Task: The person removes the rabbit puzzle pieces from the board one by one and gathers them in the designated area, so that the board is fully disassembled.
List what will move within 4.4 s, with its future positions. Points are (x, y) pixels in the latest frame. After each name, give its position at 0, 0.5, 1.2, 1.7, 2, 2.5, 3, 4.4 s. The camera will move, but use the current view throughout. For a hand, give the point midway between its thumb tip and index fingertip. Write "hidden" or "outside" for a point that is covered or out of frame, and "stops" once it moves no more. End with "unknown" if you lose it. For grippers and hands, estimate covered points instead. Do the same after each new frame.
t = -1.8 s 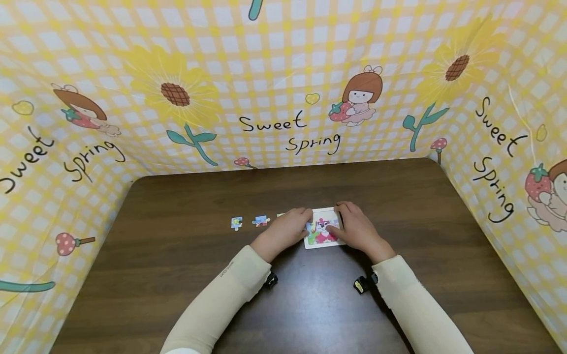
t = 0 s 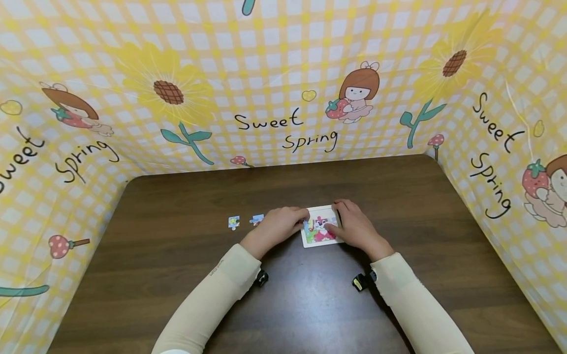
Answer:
blue and yellow puzzle piece: (308, 225) (306, 225) (302, 225) (258, 233) (243, 242) (232, 244) stops
left hand: (297, 222) (294, 223) (288, 222) (244, 229) (228, 237) (218, 237) (216, 236) (295, 220)

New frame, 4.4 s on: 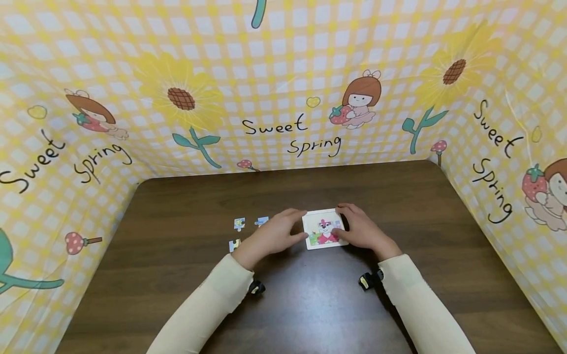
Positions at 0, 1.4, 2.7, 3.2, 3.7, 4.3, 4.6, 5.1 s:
left hand: (298, 222) (315, 229) (312, 228) (313, 229) (313, 226) stops

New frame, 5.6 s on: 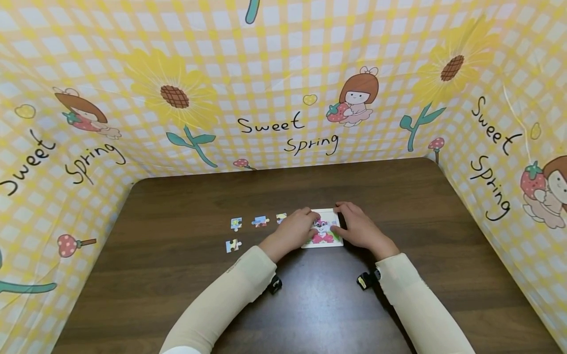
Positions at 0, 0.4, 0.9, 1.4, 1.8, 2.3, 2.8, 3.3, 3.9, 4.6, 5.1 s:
rabbit face puzzle piece: (321, 225) (314, 223) (274, 227) (259, 238) stops
left hand: (309, 223) (304, 222) (265, 225) (248, 235) (248, 238) (250, 239) (250, 239) (252, 235) (278, 224) (315, 224) (322, 225)

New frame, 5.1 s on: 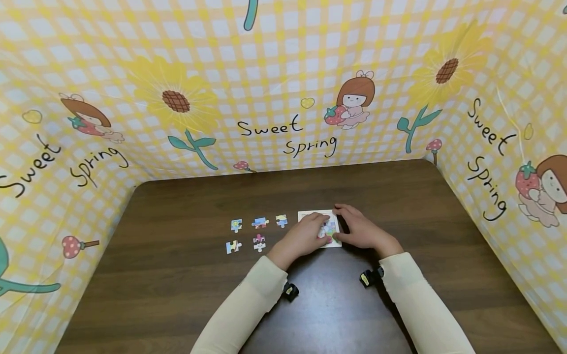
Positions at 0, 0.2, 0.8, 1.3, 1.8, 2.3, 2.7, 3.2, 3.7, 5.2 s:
pale blue puzzle piece: (330, 227) (330, 227) (330, 227) (330, 226) (330, 226) (330, 226) (330, 226) (330, 225) (328, 225) (283, 237)
left hand: (321, 226) (319, 227) (317, 228) (317, 229) (316, 226) (315, 225) (315, 225) (315, 224) (313, 223) (269, 236)

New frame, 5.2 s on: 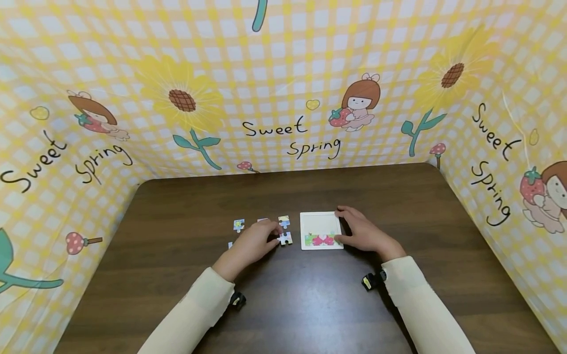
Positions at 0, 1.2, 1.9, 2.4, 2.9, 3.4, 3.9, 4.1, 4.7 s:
left hand: (272, 236) (272, 236) (275, 235) (290, 234) (305, 235) stops

